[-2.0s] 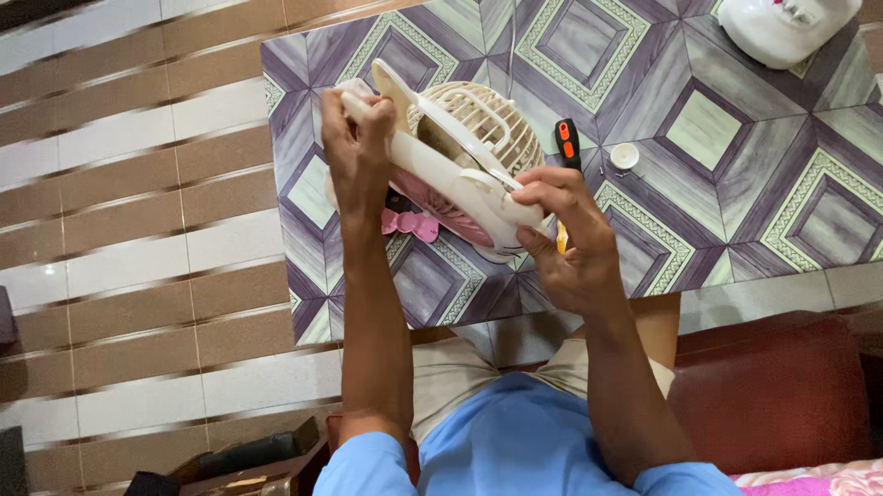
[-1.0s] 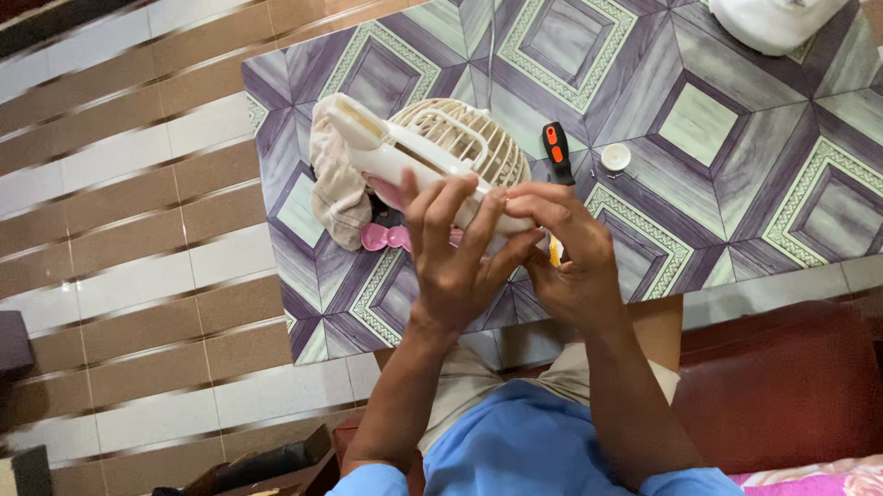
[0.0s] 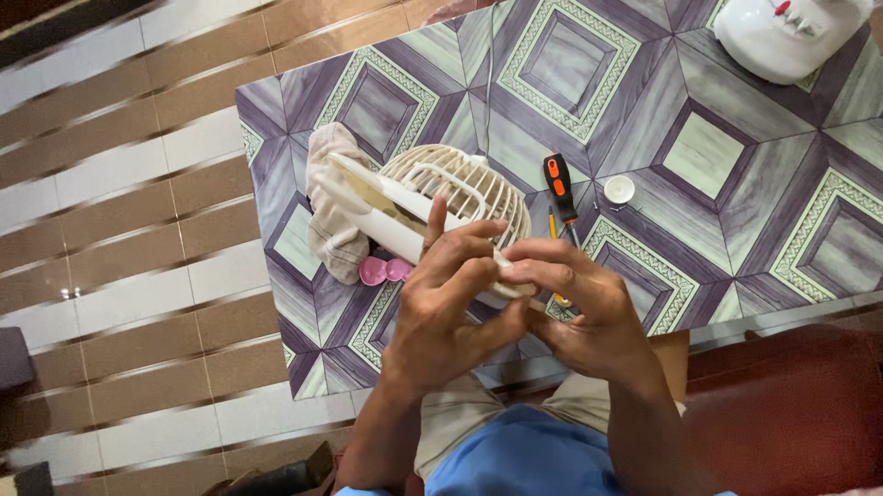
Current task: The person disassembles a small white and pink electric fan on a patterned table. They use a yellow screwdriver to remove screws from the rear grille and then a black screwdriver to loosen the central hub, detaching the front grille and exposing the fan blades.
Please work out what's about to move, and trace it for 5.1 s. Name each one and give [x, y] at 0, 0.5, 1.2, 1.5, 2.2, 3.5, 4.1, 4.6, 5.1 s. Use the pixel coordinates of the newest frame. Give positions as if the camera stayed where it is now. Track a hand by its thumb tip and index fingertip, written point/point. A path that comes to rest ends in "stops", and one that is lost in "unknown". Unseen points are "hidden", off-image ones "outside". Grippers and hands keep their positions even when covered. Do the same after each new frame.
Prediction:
small white and pink electric fan: [435, 209] [442, 202] [448, 200] [449, 199] [433, 196] [448, 186] [466, 177] [452, 169] [457, 174]
yellow screwdriver: [556, 241] [556, 241] [556, 241] [556, 241] [556, 241] [556, 241] [556, 241] [540, 234] [542, 316]
left hand: [525, 302]/[511, 273] [485, 278]/[484, 286] [526, 282]/[499, 262] [508, 283]/[504, 277] [483, 298]/[479, 287] [553, 243]/[532, 233] [511, 271]/[513, 255] [503, 289]/[508, 263] [504, 273]/[504, 262]
right hand: [511, 315]/[508, 269] [518, 348]/[496, 283] [517, 304]/[520, 263] [502, 300]/[513, 268] [490, 310]/[503, 279] [537, 232]/[534, 216] [536, 245]/[546, 237] [542, 247]/[551, 222] [569, 320]/[557, 298]

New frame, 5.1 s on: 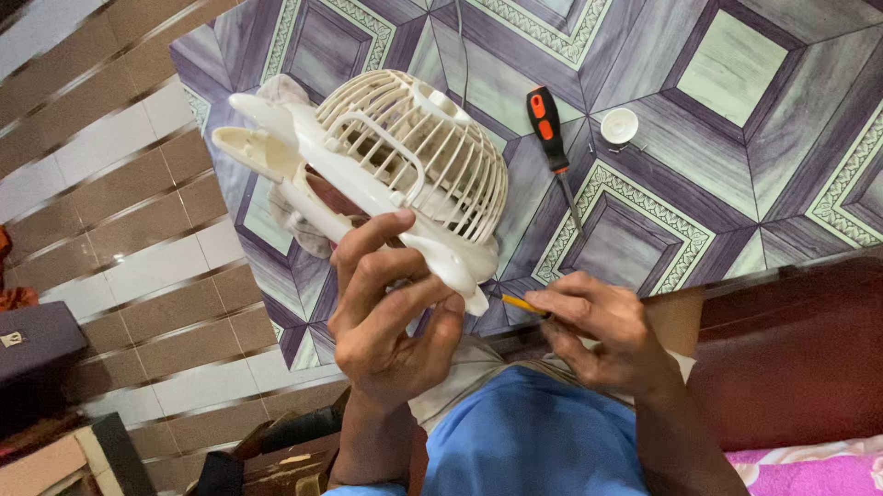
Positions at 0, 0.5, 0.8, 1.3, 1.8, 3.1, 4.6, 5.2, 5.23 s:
small white and pink electric fan: [386, 176] [385, 185] [383, 185] [395, 178] [397, 186] [377, 214] [369, 236] [373, 227] [376, 224]
yellow screwdriver: [531, 306] [587, 164] [625, 170] [635, 165] stops
black and orange screwdriver: [550, 138] [550, 138] [551, 125] [639, 240] [658, 314] outside [514, 428] [560, 411] [560, 404]
left hand: [457, 291]/[451, 284] [452, 292]/[447, 289] [454, 287]/[451, 283] [463, 278]/[459, 273] [456, 274]/[453, 271] [421, 303]/[412, 313] [406, 303]/[398, 305] [427, 290]/[418, 292] [425, 290]/[417, 291]
right hand: [556, 317]/[540, 294] [581, 175]/[594, 155] [531, 169]/[566, 148] [585, 249]/[674, 184] [589, 296]/[694, 257] outside/[509, 352] [494, 366]/[470, 299] [540, 355]/[505, 309] [538, 353]/[506, 307]

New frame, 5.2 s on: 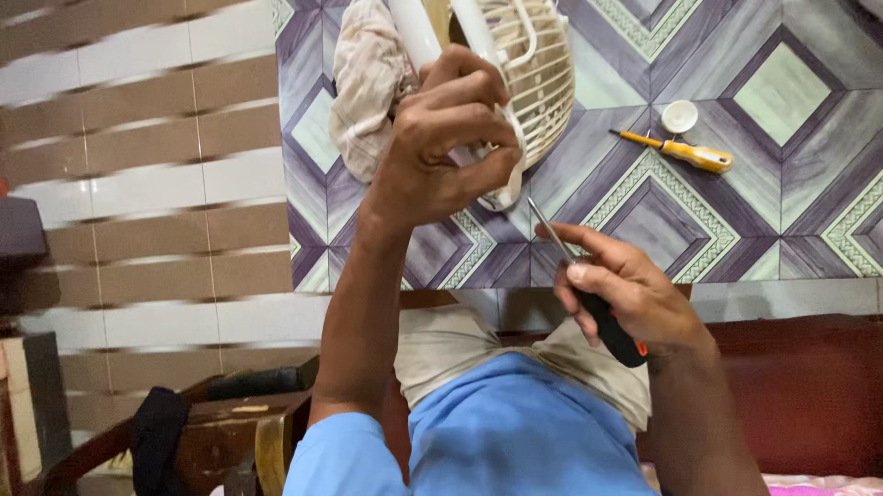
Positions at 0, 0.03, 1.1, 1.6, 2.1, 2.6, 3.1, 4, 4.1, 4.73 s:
small white and pink electric fan: [490, 76] [493, 74] [454, 55] [489, 47] [487, 66] [490, 63] [507, 55] [541, 76] [537, 77] [544, 81]
yellow screwdriver: [679, 150] [679, 150] [679, 150] [668, 143] [531, 213] [514, 196] [513, 190] [525, 217] stops
black and orange screwdriver: [596, 306] [595, 304] [578, 172] [606, 191] stops
left hand: [512, 156]/[508, 150] [510, 155]/[507, 149] [426, 170]/[392, 154] [498, 149]/[462, 97] [433, 135]/[408, 101] [439, 128]/[416, 100] [460, 133]/[441, 106] [501, 167]/[482, 95] [484, 181]/[448, 105] [468, 184]/[443, 150]
right hand: [575, 272]/[545, 236] [572, 274]/[544, 236] [570, 204]/[581, 165] [669, 162]/[685, 141] [545, 226]/[545, 203] [526, 215]/[525, 188] [523, 205]/[527, 192] [533, 217]/[516, 204] [536, 214]/[516, 211] [545, 199]/[520, 206]

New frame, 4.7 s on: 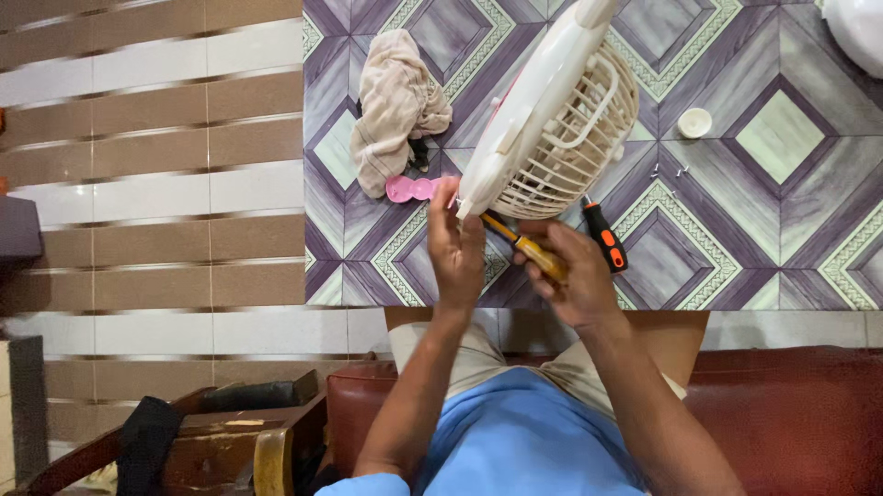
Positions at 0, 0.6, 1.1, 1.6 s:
small white and pink electric fan: [552, 124] [550, 113] [557, 108] [564, 101]
left hand: [475, 214]/[451, 181] [503, 219]/[454, 175] [502, 214]/[454, 170] [506, 204]/[457, 159]
right hand: [546, 232]/[522, 237] [523, 247]/[518, 239] [533, 256]/[531, 246] [548, 244]/[527, 251]

